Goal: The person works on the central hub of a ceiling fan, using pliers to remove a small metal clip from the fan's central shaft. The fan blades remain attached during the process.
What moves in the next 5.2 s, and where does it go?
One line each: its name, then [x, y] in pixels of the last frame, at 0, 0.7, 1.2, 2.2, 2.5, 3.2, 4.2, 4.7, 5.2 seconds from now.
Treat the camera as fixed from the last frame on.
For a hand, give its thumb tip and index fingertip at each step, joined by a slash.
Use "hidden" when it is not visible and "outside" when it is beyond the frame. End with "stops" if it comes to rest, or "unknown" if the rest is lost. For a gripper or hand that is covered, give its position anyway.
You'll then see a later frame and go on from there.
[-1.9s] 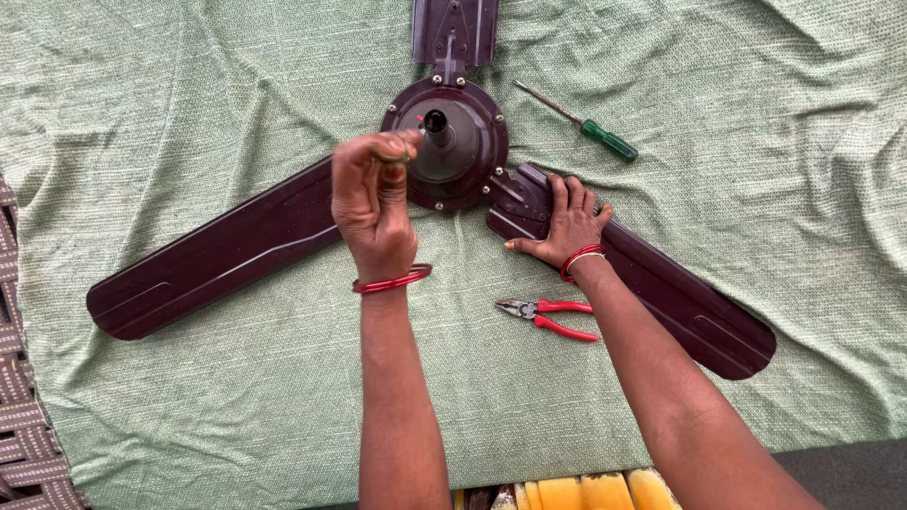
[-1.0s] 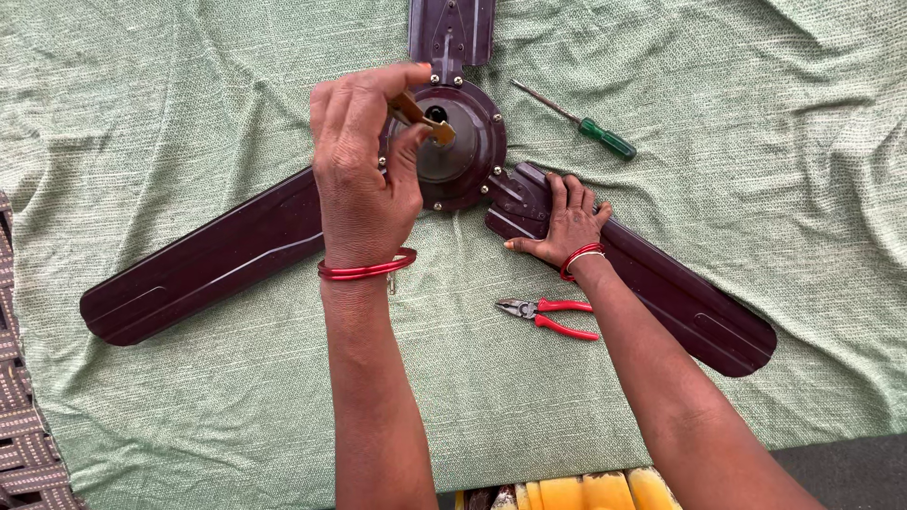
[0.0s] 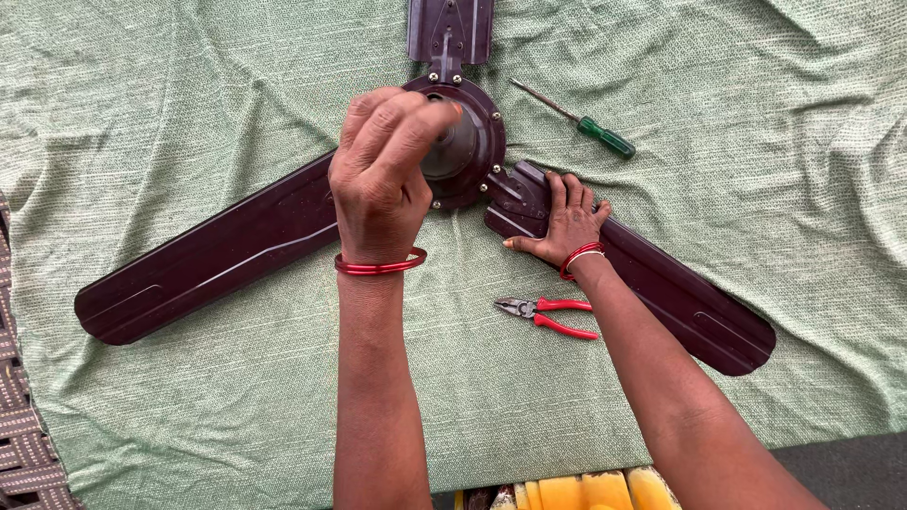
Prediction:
brass metal mounting bracket: [438, 129] [437, 123] [426, 131] [409, 126] [410, 135] [423, 114] [429, 102] [413, 103] [392, 108]
black tubular fan shaft: [437, 114] [437, 114] [437, 114] [435, 109] [436, 110] [442, 99] [448, 100] [425, 114] [407, 158]
left hand: [421, 119]/[448, 106] [438, 117]/[435, 104] [471, 146]/[429, 120] [452, 130]/[404, 102] [455, 133]/[404, 107] [461, 113]/[423, 95] [453, 107]/[438, 79] [437, 111]/[419, 98] [417, 116]/[395, 101]
right hand: [506, 253]/[548, 176] [507, 253]/[548, 176] [508, 254]/[550, 176] [506, 255]/[549, 177] [504, 254]/[548, 176] [504, 255]/[548, 176] [503, 253]/[547, 176] [505, 255]/[548, 175] [483, 256]/[503, 228]

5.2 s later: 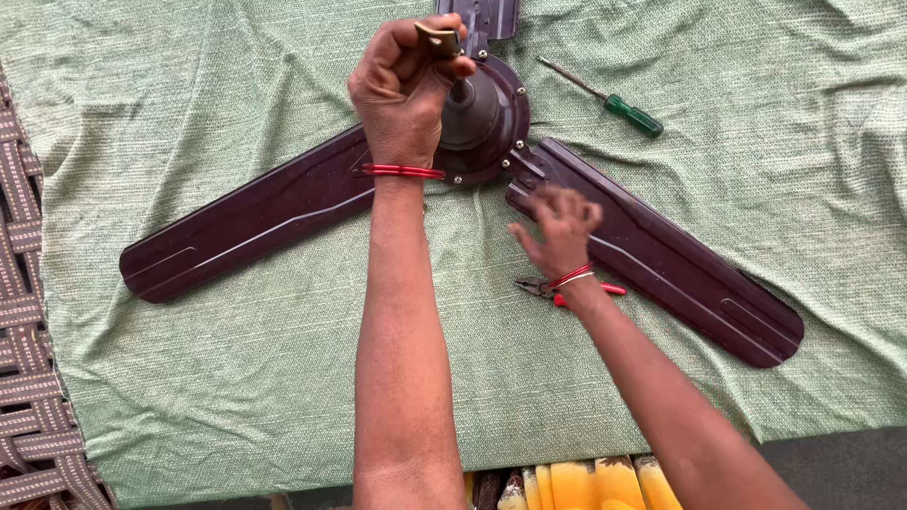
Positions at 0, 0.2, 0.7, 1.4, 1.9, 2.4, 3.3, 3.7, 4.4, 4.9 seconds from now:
brass metal mounting bracket: [438, 40] [436, 49] [445, 51] [441, 48] [443, 47] [446, 54] [450, 55] [461, 47] [460, 48] [454, 51]
long silver bolt: hidden hidden hidden hidden [498, 113] [485, 81] [462, 82] [450, 72] [472, 62] [512, 15]
black tubular fan shaft: [456, 74] [455, 86] [452, 75] [449, 68] [449, 49] [451, 56] [453, 80] [451, 73] [449, 63] [444, 60]
left hand: [461, 51]/[442, 31] [460, 57]/[442, 39] [456, 63]/[440, 43] [458, 61]/[438, 36] [461, 58]/[442, 37] [457, 58]/[442, 37] [449, 74]/[447, 28] [462, 87]/[446, 37] [465, 76]/[458, 20] [472, 65]/[451, 29]
right hand: [507, 229]/[528, 201] [463, 247]/[468, 243] [418, 244]/[426, 239] [424, 237]/[434, 234] [512, 128]/[508, 113] [513, 84]/[510, 66] [487, 89]/[486, 79] [481, 83]/[478, 65] [498, 71]/[494, 65] [527, 43]/[525, 30]

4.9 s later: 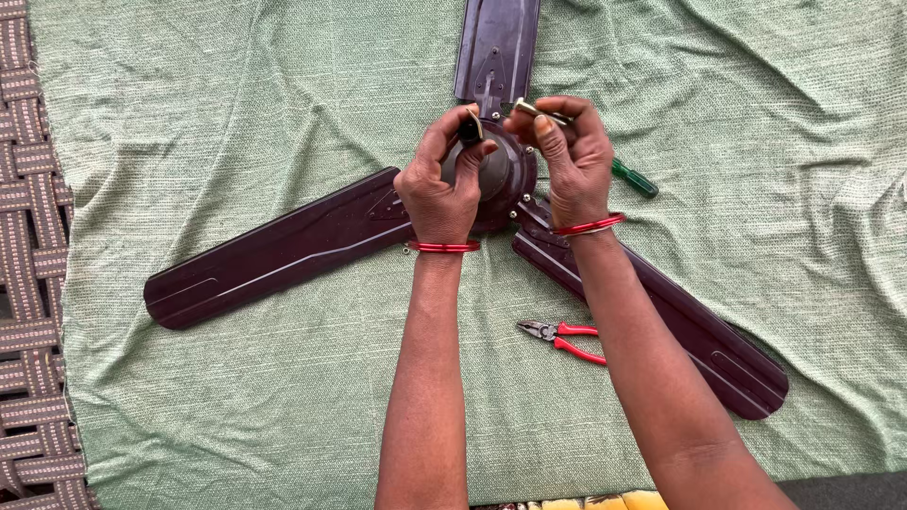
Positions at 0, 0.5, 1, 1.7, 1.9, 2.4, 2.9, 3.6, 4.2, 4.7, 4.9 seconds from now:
brass metal mounting bracket: [476, 125] [479, 128] [475, 131] [475, 130] [480, 132] [481, 128] [478, 126] [477, 133] [477, 141] [480, 139] [490, 139]
long silver bolt: [540, 113] [517, 126] [500, 136] [513, 139] [535, 149] [508, 150] [492, 152] [498, 143] [503, 135] stops
left hand: [491, 137]/[476, 108] [478, 133]/[477, 111] [484, 137]/[472, 114] [480, 140]/[476, 114] [486, 141]/[484, 112] [478, 143]/[481, 118] stops
right hand: [540, 121]/[538, 109] [481, 112]/[471, 116] [476, 137]/[483, 127] [521, 136]/[518, 138] [531, 143]/[531, 139] [511, 160]/[513, 141] [504, 166]/[510, 157] [497, 153]/[502, 140] [512, 141]/[520, 127] stops

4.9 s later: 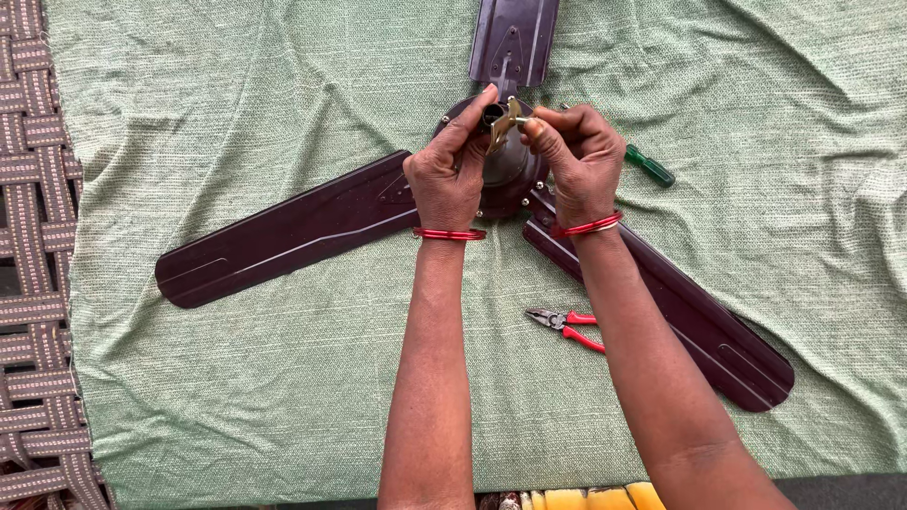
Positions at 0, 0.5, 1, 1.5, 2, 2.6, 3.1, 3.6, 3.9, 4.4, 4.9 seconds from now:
brass metal mounting bracket: [505, 123] [521, 120] [516, 124] [510, 132] [505, 136] [498, 137] [499, 137] [496, 140] [494, 141] stops
long silver bolt: [522, 120] [519, 120] [525, 123] [522, 136] [511, 140] [491, 133] [475, 132] [463, 125] [461, 115] [466, 106] [467, 102]
black tubular fan shaft: [492, 115] [499, 118] [496, 124] [493, 133] [488, 135] [487, 132] [489, 133] [489, 137] [486, 134] [489, 126] [489, 126]
left hand: [492, 128]/[487, 92] [505, 130]/[493, 99] [501, 135]/[490, 105] [495, 142]/[490, 114] [489, 141]/[489, 116] [488, 140]/[484, 112] [493, 142]/[475, 110] [487, 143]/[455, 105] [511, 169]/[479, 162] [492, 155]/[480, 147] [485, 159]/[480, 155]
right hand: [534, 125]/[540, 118] [539, 125]/[548, 120] [536, 132]/[548, 130] [534, 144]/[545, 141] [525, 150]/[538, 146] [512, 145]/[526, 134] [508, 131]/[510, 124] [502, 135]/[473, 122] [490, 148]/[470, 123] [496, 138]/[475, 118] [498, 139]/[473, 118]

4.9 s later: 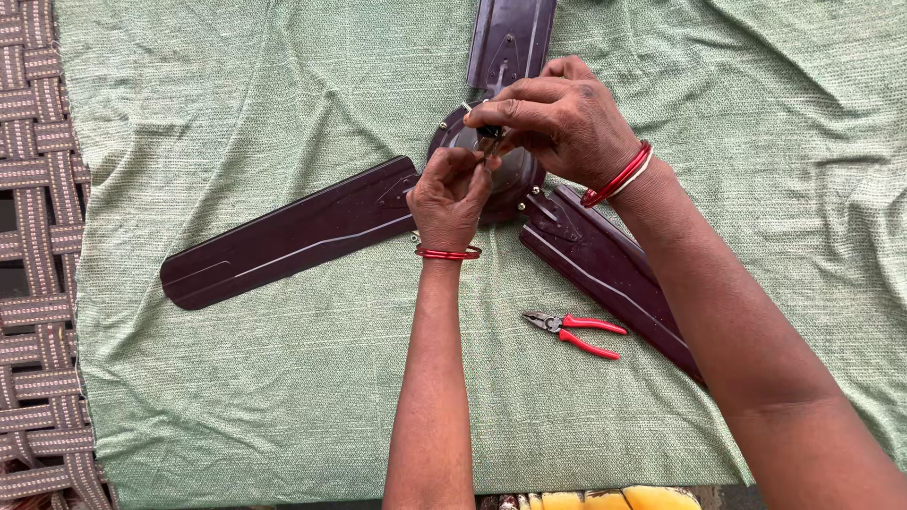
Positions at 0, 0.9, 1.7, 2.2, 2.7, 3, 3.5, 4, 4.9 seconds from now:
brass metal mounting bracket: [489, 146] [478, 149] [519, 122] [510, 132] [517, 127] [510, 123] [504, 119] [500, 116] [499, 102]
long silver bolt: [468, 108] [478, 100] [477, 109] [477, 114] [470, 127] [473, 136] [475, 140] [483, 160] [479, 144]
left hand: [486, 163]/[480, 159] [469, 159]/[458, 162] [507, 122]/[521, 111] [507, 165]/[431, 69] [509, 154]/[495, 110] [510, 151]/[497, 125] [504, 138]/[488, 112] [507, 142]/[483, 122] [429, 236]/[431, 236]
right hand: [497, 144]/[473, 123] [510, 131]/[480, 110] [511, 130]/[497, 105] [502, 149]/[487, 130] [508, 147]/[478, 128] [518, 128]/[489, 112] [509, 151]/[514, 127] [484, 149]/[501, 120] [481, 126]/[508, 125]

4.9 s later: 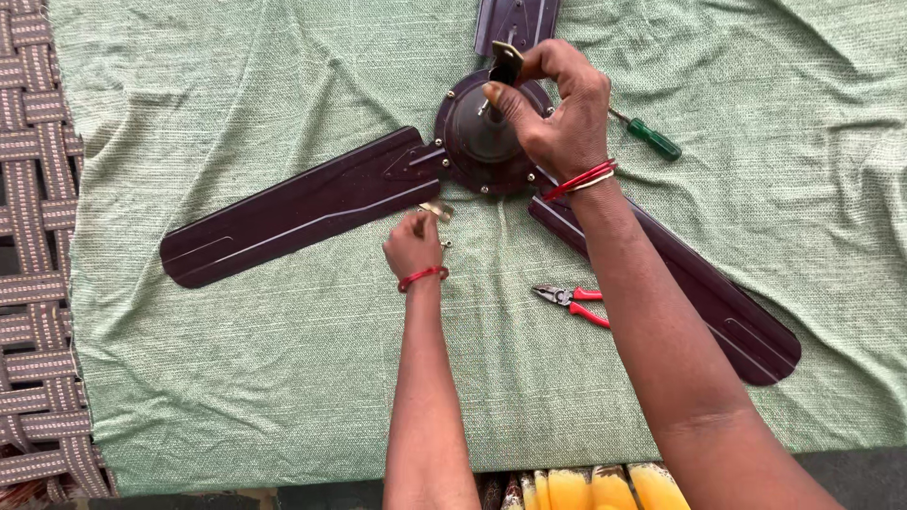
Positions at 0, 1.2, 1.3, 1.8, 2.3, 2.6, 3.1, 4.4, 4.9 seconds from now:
small metal nut: [421, 214] [478, 104] [480, 109] [484, 106] [488, 103] [490, 102] hidden hidden [486, 104]
left hand: [428, 214]/[430, 215] [477, 119]/[464, 100] [481, 122]/[468, 103] [483, 120]/[469, 103] [482, 116]/[473, 104] [483, 117]/[478, 103] [486, 114]/[480, 108] [481, 110]/[475, 112] [480, 119]/[471, 100]

